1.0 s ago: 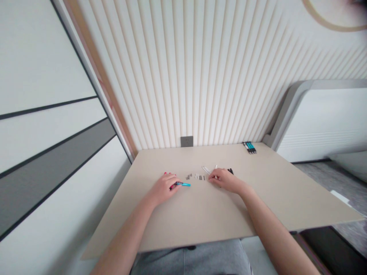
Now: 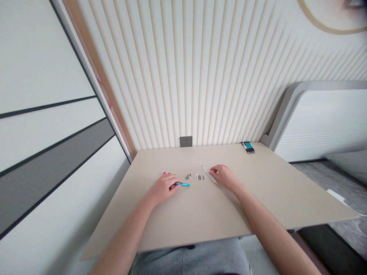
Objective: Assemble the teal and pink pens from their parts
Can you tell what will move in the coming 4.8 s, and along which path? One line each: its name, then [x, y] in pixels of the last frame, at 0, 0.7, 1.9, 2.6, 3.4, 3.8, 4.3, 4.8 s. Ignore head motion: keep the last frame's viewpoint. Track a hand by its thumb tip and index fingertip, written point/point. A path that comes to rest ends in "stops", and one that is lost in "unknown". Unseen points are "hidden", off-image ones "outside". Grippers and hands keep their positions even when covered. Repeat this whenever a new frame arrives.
teal pen barrel: [182, 184] [181, 180] [174, 171] [175, 171] [186, 176] stops
left hand: [179, 186]/[181, 185] [178, 182]/[180, 181] [169, 173]/[172, 171] [170, 173]/[172, 171] [180, 178]/[182, 177] stops
right hand: [213, 171]/[212, 171] [232, 184]/[232, 188] [199, 171]/[200, 173] [201, 174]/[198, 172] [196, 176]/[195, 177] stops

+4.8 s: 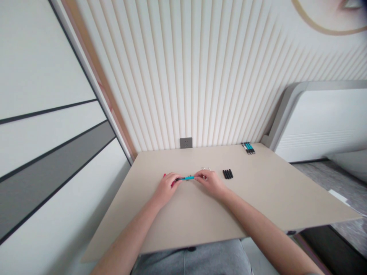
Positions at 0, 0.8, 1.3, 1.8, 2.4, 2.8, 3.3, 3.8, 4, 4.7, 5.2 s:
teal pen barrel: [186, 179] [180, 169] [184, 178] [185, 180] [185, 181] [184, 178] [183, 176] [183, 177] [181, 174] [185, 180] [180, 175]
white ink refill: hidden hidden hidden [212, 173] [209, 161] [200, 171] [198, 171] [199, 171] [197, 169] [196, 178] [194, 174]
right hand: [195, 177]/[194, 178] [207, 169]/[206, 171] [215, 172]/[214, 174] [215, 172]/[215, 175] [211, 164]/[208, 162] [207, 165]/[204, 161] [204, 167]/[202, 166] [202, 168]/[203, 160] [201, 169]/[202, 169] [197, 178]/[198, 184] [205, 173]/[204, 174]

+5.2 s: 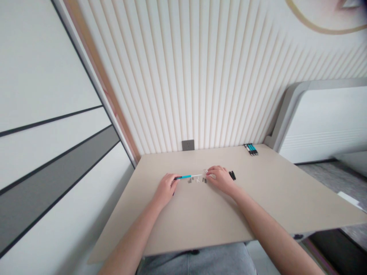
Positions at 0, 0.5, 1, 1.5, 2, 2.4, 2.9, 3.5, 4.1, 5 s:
white ink refill: [196, 176] [197, 174] [197, 174] [197, 176] [197, 178] [192, 173] [190, 169] [192, 171] stops
small metal spring: hidden [209, 180] [205, 171] [203, 174] [199, 178] hidden hidden hidden hidden hidden
right hand: [208, 175]/[206, 176] [210, 180]/[209, 180] [207, 173]/[204, 172] [205, 175]/[203, 173] [201, 177]/[199, 175] [204, 173]/[199, 172] [193, 178]/[192, 179] [207, 169]/[205, 170] [201, 176]/[200, 177] [218, 170]/[216, 169]

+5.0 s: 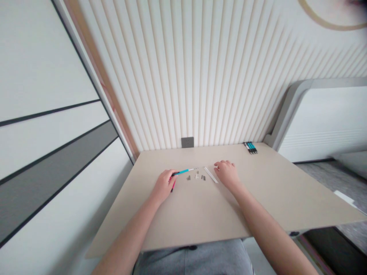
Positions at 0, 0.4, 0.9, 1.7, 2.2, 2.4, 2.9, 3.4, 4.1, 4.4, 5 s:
teal pen barrel: [181, 173] [182, 173] [183, 173] [183, 174] [186, 177] [187, 180] [188, 179] [188, 180] [187, 178] stops
white ink refill: [191, 170] [192, 171] [193, 171] [193, 172] [196, 176] hidden hidden hidden hidden hidden hidden
black pen grip: [226, 173] [226, 173] [224, 170] [208, 169] [204, 174] [201, 178] [200, 177] stops
left hand: [177, 175]/[179, 174] [177, 176]/[180, 175] [178, 177]/[180, 175] [178, 177]/[180, 175] [180, 180]/[183, 178] [183, 182]/[186, 181] [182, 182]/[185, 181] [182, 182]/[185, 180] [180, 180]/[183, 178] stops
right hand: [217, 168]/[215, 167] [226, 171]/[226, 170] [225, 173]/[224, 172] [206, 171]/[204, 170] [202, 176]/[199, 176] [198, 180]/[196, 177] [198, 179]/[193, 176] [199, 178]/[197, 184] [200, 176]/[199, 181] stops

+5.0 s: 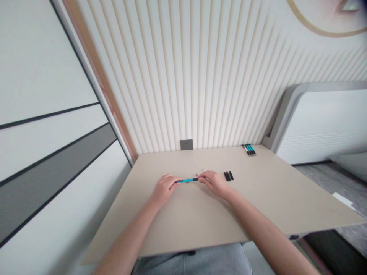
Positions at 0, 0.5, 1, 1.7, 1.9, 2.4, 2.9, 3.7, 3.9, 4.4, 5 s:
teal pen barrel: [185, 180] [185, 180] [184, 179] [185, 181] [184, 180] [175, 172] [176, 173] [180, 176] [180, 176] stops
black pen grip: [196, 180] [197, 177] [196, 178] [197, 179] [196, 179] [186, 167] [188, 170] [191, 172] [192, 173] [193, 175] [194, 176]
metal pen tip: hidden hidden hidden hidden hidden hidden [189, 180] [201, 170] [200, 171] [199, 175] [200, 176]
left hand: [179, 183]/[182, 181] [179, 182]/[181, 180] [179, 182]/[181, 180] [180, 184]/[182, 181] [180, 183]/[181, 180] [170, 176]/[172, 174] [172, 176]/[173, 175] [175, 178]/[177, 177] [176, 179]/[177, 178] stops
right hand: [199, 178]/[199, 182] [199, 179]/[196, 177] [199, 179]/[196, 179] [199, 181]/[196, 180] [199, 181]/[196, 180] [200, 178]/[197, 177] [191, 183]/[189, 182] [203, 170]/[203, 170] [202, 172]/[202, 170] [200, 174]/[200, 176] [200, 176]/[200, 178]

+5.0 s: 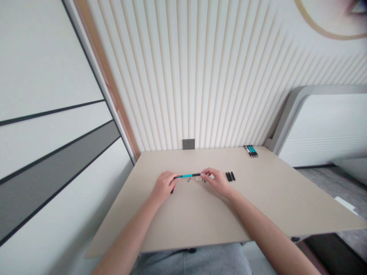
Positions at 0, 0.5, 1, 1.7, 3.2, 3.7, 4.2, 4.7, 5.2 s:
teal pen barrel: [184, 176] [185, 178] [185, 177] [187, 179] [188, 174] [185, 173] [186, 176] [244, 145] [257, 150]
black pen grip: [196, 175] [197, 176] [196, 177] [199, 178] [200, 174] [198, 175] [200, 177] [250, 152] [264, 155]
left hand: [179, 178]/[181, 178] [180, 179]/[182, 178] [180, 179]/[182, 178] [181, 182]/[183, 179] [179, 177]/[179, 173] [176, 175]/[177, 170] [178, 178]/[179, 172] [179, 180]/[181, 180] [178, 180]/[181, 181]
right hand: [202, 175]/[202, 177] [202, 175]/[202, 179] [202, 178]/[201, 178] [200, 181]/[198, 180] [202, 176]/[200, 175] [199, 178]/[197, 176] [202, 179]/[198, 177] [252, 154]/[251, 153] [262, 156]/[263, 156]

